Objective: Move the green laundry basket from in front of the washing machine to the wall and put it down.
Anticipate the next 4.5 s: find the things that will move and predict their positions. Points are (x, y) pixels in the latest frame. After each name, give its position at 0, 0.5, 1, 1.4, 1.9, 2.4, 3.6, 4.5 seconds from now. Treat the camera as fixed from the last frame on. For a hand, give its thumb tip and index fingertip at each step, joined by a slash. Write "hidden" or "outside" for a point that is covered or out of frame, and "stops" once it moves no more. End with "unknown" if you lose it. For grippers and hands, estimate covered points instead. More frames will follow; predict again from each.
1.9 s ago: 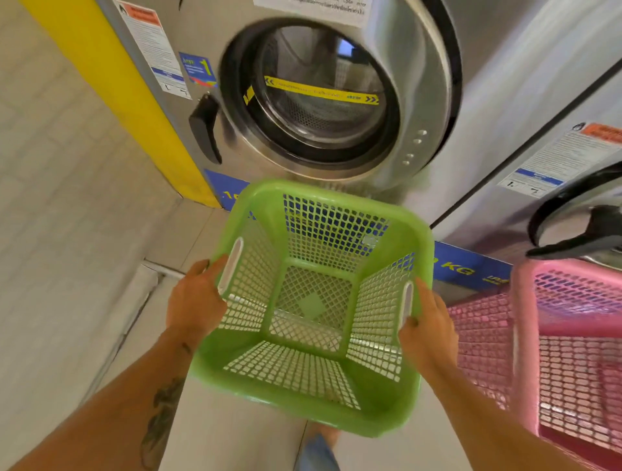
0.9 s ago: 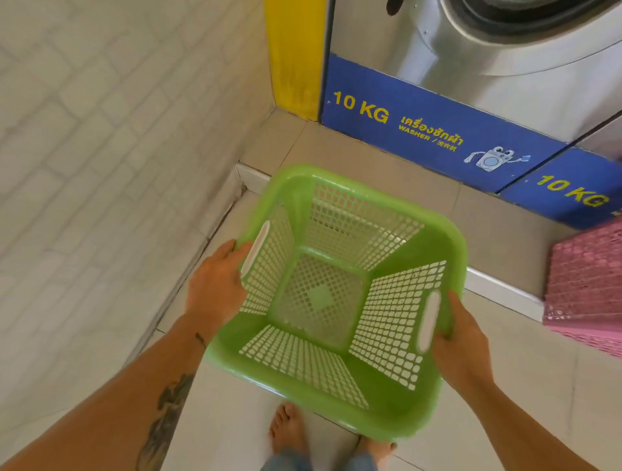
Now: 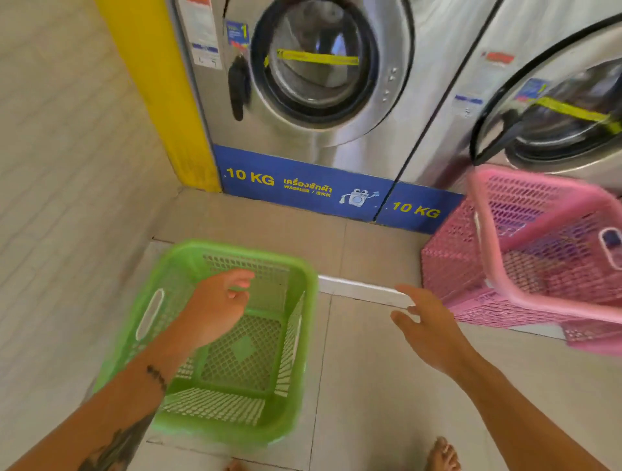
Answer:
pink laundry basket: (530, 253) (530, 253) (529, 258) (498, 283) (431, 338) (406, 352) (401, 349) (401, 349)
pink laundry basket: (595, 337) (595, 337) (595, 337) (595, 337) (595, 337) (595, 337) (595, 337) outside
left hand: (243, 292)/(257, 274) (523, 251)/(513, 223) (495, 241)/(498, 213) (444, 271)/(455, 240) (363, 328)/(370, 288) (355, 359)/(358, 323) outside outside
right hand: (392, 312)/(393, 286) (621, 278)/(621, 250) outside outside/(606, 259) (538, 348)/(529, 318) (490, 380)/(486, 349) outside outside

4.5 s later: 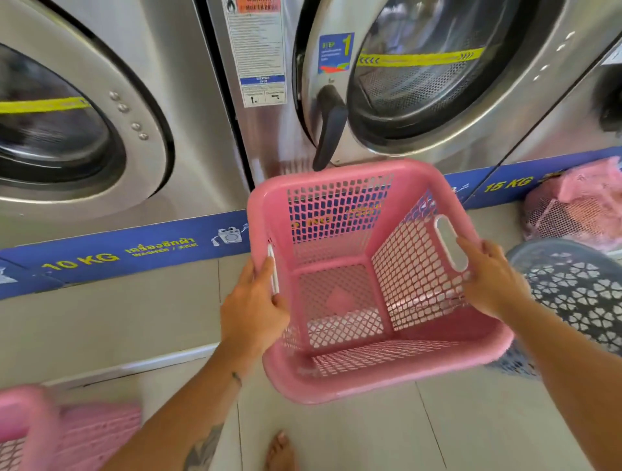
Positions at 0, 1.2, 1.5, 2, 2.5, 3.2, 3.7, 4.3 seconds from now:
pink laundry basket: (369, 282) (232, 458) outside outside outside hidden hidden hidden
left hand: (274, 300)/(271, 254) outside outside outside outside outside outside unknown
right hand: (468, 288)/(458, 243) outside/(297, 451) outside outside outside outside outside outside

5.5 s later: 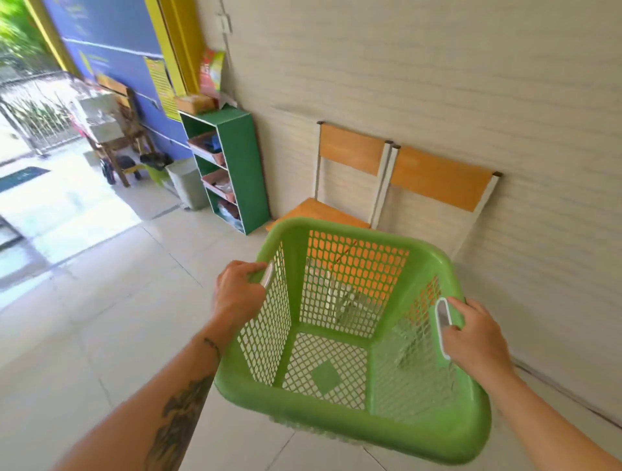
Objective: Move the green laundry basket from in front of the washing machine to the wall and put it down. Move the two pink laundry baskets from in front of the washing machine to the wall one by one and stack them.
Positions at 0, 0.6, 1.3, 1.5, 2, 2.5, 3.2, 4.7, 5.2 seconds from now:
green laundry basket: (350, 338) (230, 240) (217, 193) (226, 193) (250, 207) (257, 219) (265, 216) stops
left hand: (253, 286)/(264, 262) (136, 202)/(147, 185) (161, 156)/(169, 150) (178, 152)/(187, 148) (221, 169)/(227, 166) (234, 187)/(237, 184) (224, 175)/(231, 176) (404, 276)/(415, 287) outside
right hand: (447, 319)/(446, 298) (278, 208)/(284, 195) (248, 164)/(252, 154) (249, 167)/(256, 158) (268, 192)/(280, 186) (271, 205)/(283, 201) (257, 192)/(267, 190) (374, 387)/(408, 403) outside

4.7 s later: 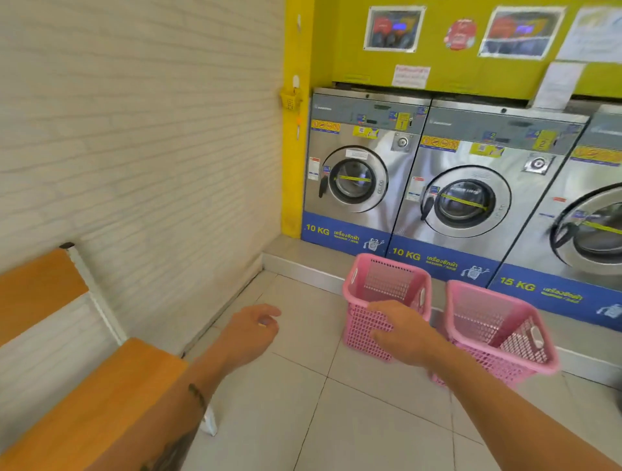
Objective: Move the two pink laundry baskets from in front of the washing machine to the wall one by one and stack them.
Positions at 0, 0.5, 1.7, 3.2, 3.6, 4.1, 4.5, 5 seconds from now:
pink laundry basket: (386, 303) (386, 303) (386, 288) (351, 273) (248, 438) outside hidden hidden
left hand: (279, 314)/(288, 306) (361, 244)/(370, 246) (357, 276)/(356, 268) (293, 305)/(277, 289) outside unknown
right hand: (379, 331)/(374, 314) (423, 270)/(423, 260) (419, 295)/(422, 290) (367, 237)/(350, 229) (267, 323)/(236, 317) outside unknown

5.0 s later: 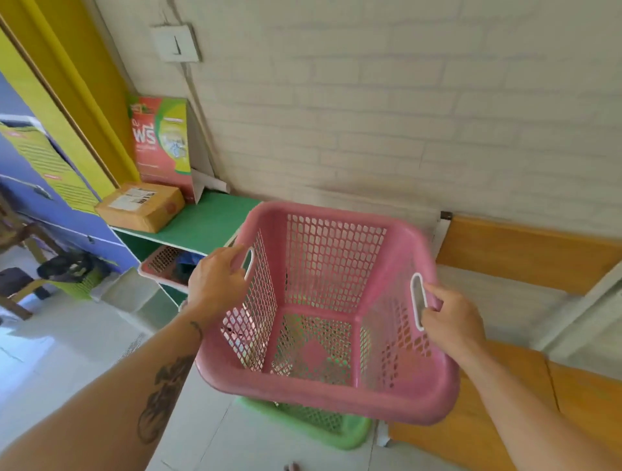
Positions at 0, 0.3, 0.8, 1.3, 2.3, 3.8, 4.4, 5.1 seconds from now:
pink laundry basket: (328, 313) (316, 327) (311, 359) (321, 359) stops
left hand: (238, 270)/(247, 250) (248, 288)/(259, 272) (260, 334)/(264, 320) (285, 334)/(294, 328) unknown
right hand: (430, 313)/(420, 285) (391, 336)/(392, 311) (368, 374)/(373, 352) (394, 382)/(391, 362) unknown

